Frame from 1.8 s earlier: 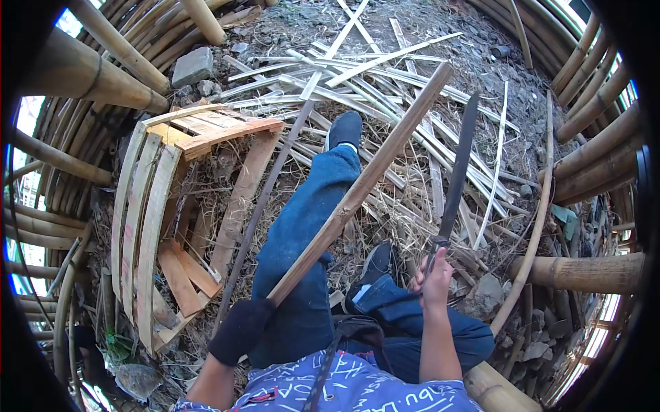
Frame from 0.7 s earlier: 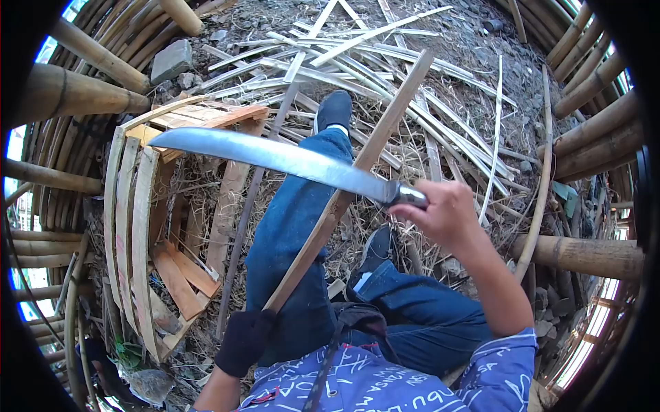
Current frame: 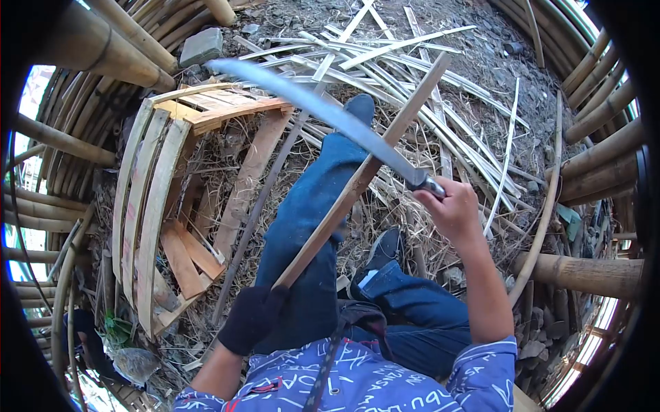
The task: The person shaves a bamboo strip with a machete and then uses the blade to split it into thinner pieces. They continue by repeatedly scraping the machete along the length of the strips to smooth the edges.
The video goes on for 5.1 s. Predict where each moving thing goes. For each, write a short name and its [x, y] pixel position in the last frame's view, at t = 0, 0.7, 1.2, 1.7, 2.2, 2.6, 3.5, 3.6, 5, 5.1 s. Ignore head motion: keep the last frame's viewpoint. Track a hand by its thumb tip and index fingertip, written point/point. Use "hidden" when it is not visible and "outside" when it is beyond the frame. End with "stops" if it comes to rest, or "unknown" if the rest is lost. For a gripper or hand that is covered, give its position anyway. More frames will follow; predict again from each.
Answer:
machete: [338, 119] [288, 204] [269, 191] [305, 189] [380, 117] [333, 137] [337, 150] [344, 131] [305, 178] [293, 200]
long bamboo strip: [353, 190] [369, 196] [367, 202] [366, 204] [365, 205] [361, 195] [359, 201] [360, 196] stops
left hand: [282, 285]/[278, 302] [296, 288]/[289, 291] [304, 284]/[294, 287] [301, 284]/[291, 290] [304, 283]/[292, 288] [301, 278]/[290, 284] [302, 279]/[293, 283] [300, 279]/[290, 283] [295, 284]/[279, 283] [294, 285]/[278, 283]
right hand: [408, 194]/[430, 200] [367, 261]/[396, 258] [347, 263]/[379, 256] [382, 243]/[416, 238] [405, 207]/[428, 220] [387, 226]/[413, 231] [391, 215]/[417, 221] [385, 220]/[410, 225] [370, 261]/[391, 264] [370, 260]/[395, 258]

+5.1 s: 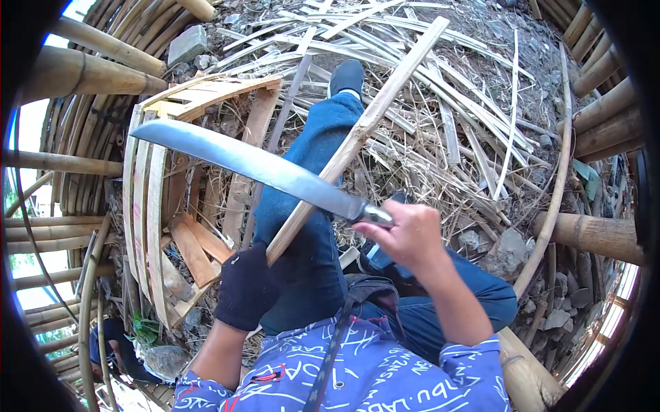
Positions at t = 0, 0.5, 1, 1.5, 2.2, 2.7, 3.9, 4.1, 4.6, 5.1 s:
machete: [268, 170] [310, 116] [311, 112] [318, 109] [319, 117] [325, 125] [248, 171] [241, 182] [337, 130] [238, 214]
long bamboo strip: [344, 154] [338, 164] [335, 163] [332, 164] [330, 174] [322, 188] [329, 186] stops
left hand: [282, 258]/[267, 257] [287, 256]/[267, 263] [286, 251]/[267, 257] [286, 246]/[264, 253] [284, 246]/[262, 254] [260, 285]/[261, 292] [292, 254]/[284, 256] [292, 254]/[284, 257] [292, 251]/[286, 252] [300, 255]/[295, 245]
right hand: [356, 224]/[389, 222] [375, 188]/[412, 189] [377, 193]/[411, 196] [385, 190]/[419, 193] [385, 193]/[411, 199] [377, 209]/[396, 223] [339, 237]/[372, 227] [341, 234]/[375, 219] [368, 191]/[392, 207] [335, 249]/[369, 225]

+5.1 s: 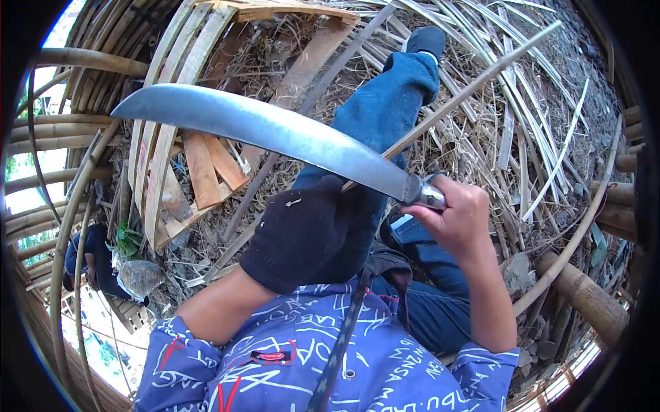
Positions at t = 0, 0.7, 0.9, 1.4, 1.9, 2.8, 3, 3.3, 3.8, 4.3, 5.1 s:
machete: [289, 134] [314, 122] [452, 73] [443, 76] [496, 56] [319, 96] [337, 81] [333, 72] [426, 43] [288, 131] [531, 77]
long bamboo strip: [412, 136] [406, 135] [410, 138] [420, 126] [422, 125] [402, 128] [403, 122] [436, 97] [428, 118] [422, 116] [416, 116]
left hand: [353, 205]/[347, 191] [341, 200]/[337, 191] [341, 202]/[335, 198] [344, 196]/[335, 195] [341, 197]/[327, 199] [307, 224]/[303, 224] [308, 221]/[303, 221] [338, 193]/[337, 183] [345, 202]/[339, 197] [351, 205]/[346, 192] [344, 193]/[335, 191]
right hand: [396, 211]/[435, 198] [425, 201]/[463, 184] [488, 166]/[504, 172] [478, 175]/[490, 189] [517, 132]/[524, 162] [400, 203]/[434, 213] [407, 198]/[430, 209] [411, 198]/[434, 213] [465, 149]/[479, 173] [396, 220]/[435, 212] [530, 152]/[526, 182]

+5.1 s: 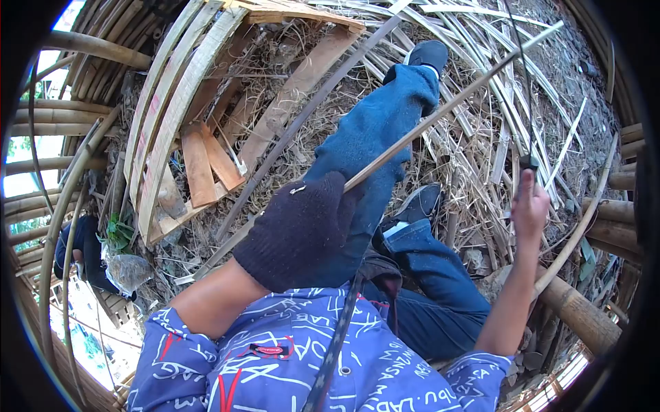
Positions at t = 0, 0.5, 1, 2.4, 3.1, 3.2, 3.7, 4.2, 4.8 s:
machete: [529, 98] [302, 135] [474, 88] [418, 80] [311, 100] [311, 107] [316, 102] [441, 102] [313, 126]
long bamboo strip: [418, 131] [416, 135] [404, 139] [439, 126] [437, 130] [434, 131] [416, 145] [412, 123] [388, 142]
left hand: [344, 201]/[335, 199] [352, 205]/[337, 193] [339, 202]/[329, 197] [327, 213]/[327, 197] [348, 207]/[337, 200] [349, 209]/[338, 202] [351, 214]/[339, 203] [344, 202]/[330, 200] [345, 217]/[348, 199]
right hand: [523, 169]/[517, 198] [402, 216]/[437, 215] [488, 159]/[493, 170] [420, 206]/[431, 203] [409, 204]/[424, 202] [416, 198]/[432, 199] [442, 180]/[453, 177] [464, 169]/[470, 171] [440, 173]/[451, 164]

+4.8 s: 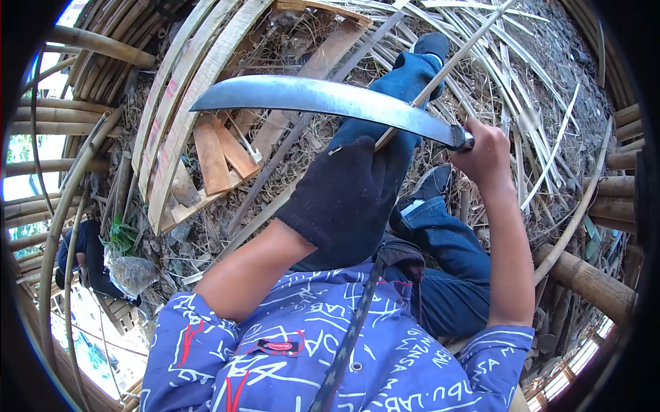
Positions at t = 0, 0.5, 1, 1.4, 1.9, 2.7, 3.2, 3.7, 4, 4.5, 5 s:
machete: [340, 100] [504, 55] [325, 107] [464, 53] [327, 92] [452, 49] [375, 55] [491, 29] [403, 47] [537, 43] [441, 57]
long bamboo strip: [423, 97] [425, 94] [420, 92] [415, 89] [416, 86] [406, 96] [409, 78] [423, 69] [420, 65] [435, 47] [434, 48]
left hand: [390, 163]/[389, 151] [382, 153]/[365, 158] [367, 163]/[367, 156] [367, 163]/[369, 152] [358, 165]/[366, 155] [364, 167]/[372, 152] [357, 156]/[361, 147] [362, 159]/[363, 150] [356, 158]/[354, 153] [360, 143]/[338, 162] [342, 159]/[340, 160]
right hand: [457, 139]/[466, 130] [519, 113]/[525, 118] [451, 140]/[461, 139] [485, 112]/[489, 119] [445, 139]/[455, 134] [492, 103]/[496, 104] [466, 121]/[473, 123] [516, 86]/[520, 93] [489, 118]/[498, 118] [540, 94]/[542, 102] [501, 137]/[507, 140]

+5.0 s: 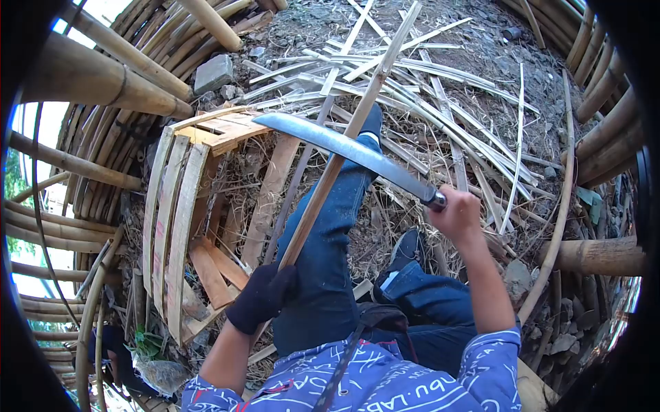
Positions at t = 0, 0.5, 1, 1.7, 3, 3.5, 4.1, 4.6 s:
machete: [356, 151] [319, 185] [340, 160] [279, 228] [381, 136] [462, 136] [449, 129] [303, 192]
long bamboo strip: [343, 150] [298, 203] [340, 188] [367, 168] [359, 199] [378, 229] [387, 232] [364, 194]
left hand: [292, 280]/[292, 280] [265, 320]/[260, 308] [290, 278]/[289, 277] [327, 262]/[324, 262] [330, 271]/[320, 291] [306, 326]/[300, 306] [287, 306]/[282, 304] [298, 283]/[297, 278]
right hand: [435, 200]/[442, 200] [385, 240]/[394, 240] [394, 247]/[402, 245] [382, 246]/[392, 241] [348, 219]/[354, 220] [387, 213]/[394, 217] [424, 224]/[431, 230] [398, 250]/[402, 235]

